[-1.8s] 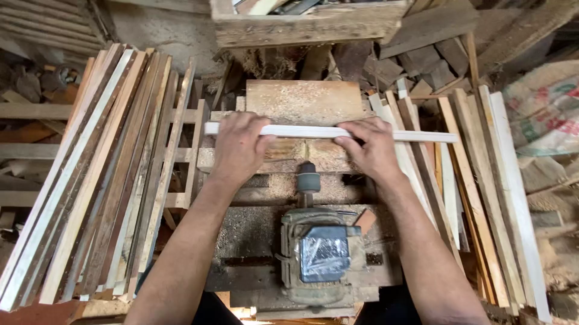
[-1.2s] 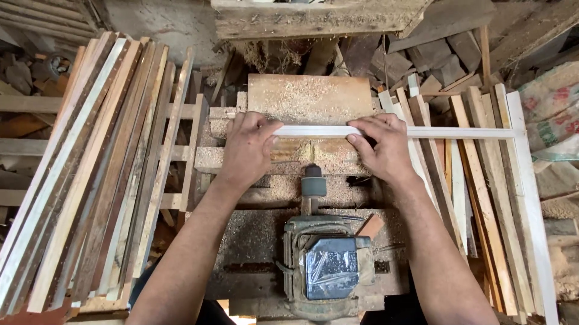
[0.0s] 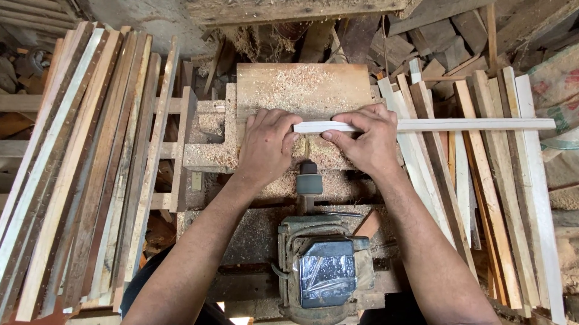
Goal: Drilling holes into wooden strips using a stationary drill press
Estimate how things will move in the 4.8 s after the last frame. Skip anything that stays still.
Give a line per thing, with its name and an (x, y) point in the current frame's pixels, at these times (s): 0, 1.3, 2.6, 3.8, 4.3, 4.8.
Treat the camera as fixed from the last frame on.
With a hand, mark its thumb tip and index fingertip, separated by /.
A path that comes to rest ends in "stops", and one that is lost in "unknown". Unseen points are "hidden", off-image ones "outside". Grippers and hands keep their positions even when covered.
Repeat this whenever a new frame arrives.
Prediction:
white wooden strip: (423, 125) (413, 128) (402, 129) (388, 130) (376, 129) (374, 131)
left hand: (294, 131)/(300, 122) (288, 133)/(291, 124) (285, 133)/(288, 125) (288, 136)/(290, 129) (291, 130)/(288, 125) (292, 136)/(287, 131)

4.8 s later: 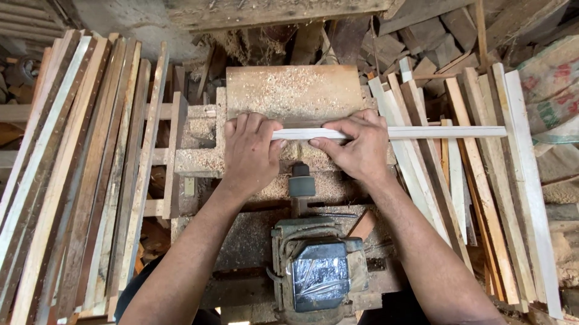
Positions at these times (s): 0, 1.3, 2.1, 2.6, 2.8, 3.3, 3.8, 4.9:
white wooden strip: (364, 133) (339, 129) (331, 126) (324, 130) (323, 132) (311, 129) (309, 133) (293, 131)
left hand: (282, 140)/(278, 135) (280, 134)/(279, 126) (273, 132)/(273, 126) (281, 135)/(280, 129) (282, 140)/(278, 133) (282, 134)/(279, 127) (279, 139)/(278, 132) (281, 134)/(275, 128)
right hand: (314, 140)/(326, 130) (319, 133)/(331, 123) (322, 132)/(335, 120) (314, 135)/(327, 126) (315, 142)/(328, 129) (315, 134)/(327, 122) (314, 136)/(326, 128) (317, 136)/(329, 122)

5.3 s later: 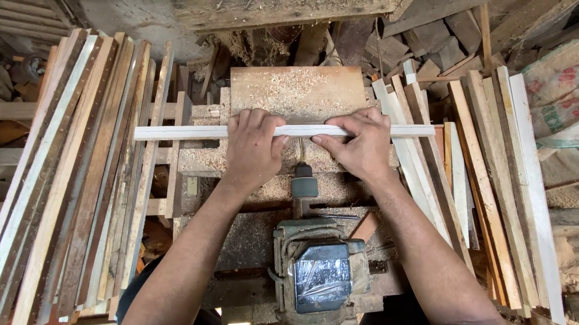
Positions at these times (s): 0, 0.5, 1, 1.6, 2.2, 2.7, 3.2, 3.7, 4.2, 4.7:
white wooden strip: (285, 131) (284, 133) (268, 131) (259, 127) (253, 136) (238, 132) (235, 136) (221, 133) (221, 137) (208, 133)

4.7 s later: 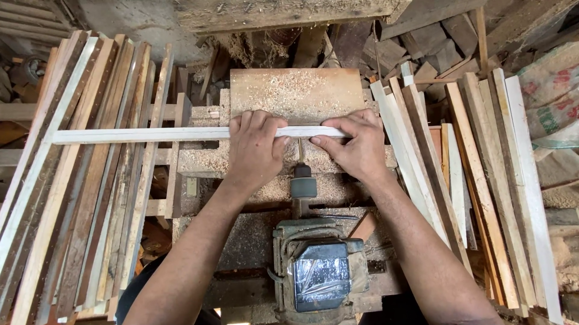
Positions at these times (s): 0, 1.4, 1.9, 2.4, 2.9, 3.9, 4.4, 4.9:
white wooden strip: (208, 134) (193, 134) (181, 134) (178, 139) (165, 139) (149, 134) stops
right hand: (315, 137)/(325, 126) (314, 142)/(323, 131) (312, 138)/(318, 125) (315, 138)/(321, 125) (313, 136)/(316, 125) (311, 140)/(311, 128) (309, 139)/(309, 126) (310, 142)/(310, 131)

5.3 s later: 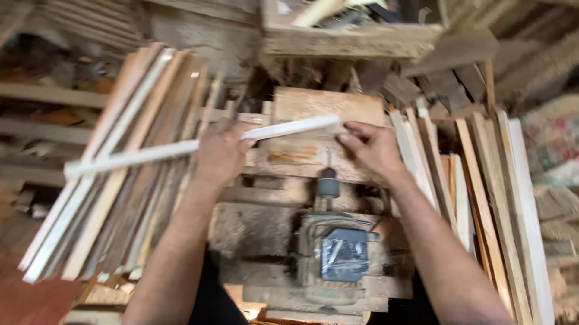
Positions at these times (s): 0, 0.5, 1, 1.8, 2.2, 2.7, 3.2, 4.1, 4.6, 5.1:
white wooden strip: (204, 145) (154, 177) (162, 168) (173, 169) stops
pale cream wooden strip: (440, 194) (440, 194) (440, 194) (440, 194) (440, 194) (454, 211) (447, 207) (480, 212) (440, 182) (385, 150)
left hand: (252, 142)/(250, 130) (176, 167)/(163, 156) (164, 206)/(147, 201) (343, 162)/(343, 144) (450, 202)/(449, 185) (447, 212)/(444, 196) (447, 214)/(444, 199) (456, 221)/(450, 206) (443, 195)/(449, 183) (334, 143)/(330, 132)
right hand: (341, 141)/(344, 126) (178, 116)/(179, 133) (167, 151)/(178, 148) (359, 155)/(356, 148) (470, 209)/(469, 208) (471, 218)/(458, 220) (459, 223)/(456, 222) (504, 230)/(480, 235) (495, 224)/(474, 242) (401, 163)/(406, 148)

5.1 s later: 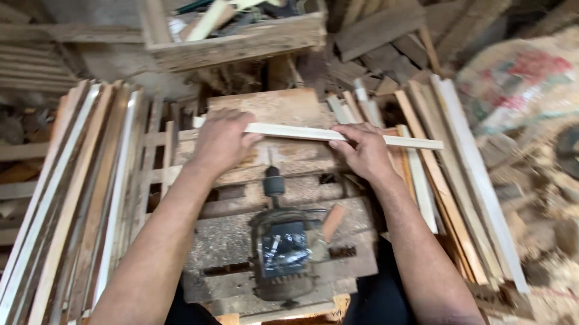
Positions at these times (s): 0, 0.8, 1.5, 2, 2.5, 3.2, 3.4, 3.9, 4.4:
pale cream wooden strip: (318, 134) (338, 128) (353, 125) (353, 126) (350, 127) (348, 130) (348, 130) (341, 131) (340, 132)
left hand: (260, 138)/(255, 128) (242, 142)/(247, 136) (255, 144)/(258, 137) (256, 145)/(259, 138) (250, 142)/(251, 136) stops
right hand: (331, 143)/(332, 128) (286, 141)/(285, 130) (276, 139)/(282, 130) (276, 140)/(283, 132) (281, 141)/(290, 129) (277, 140)/(286, 133) (276, 140)/(286, 132) (281, 142)/(289, 131) (276, 139)/(286, 132)

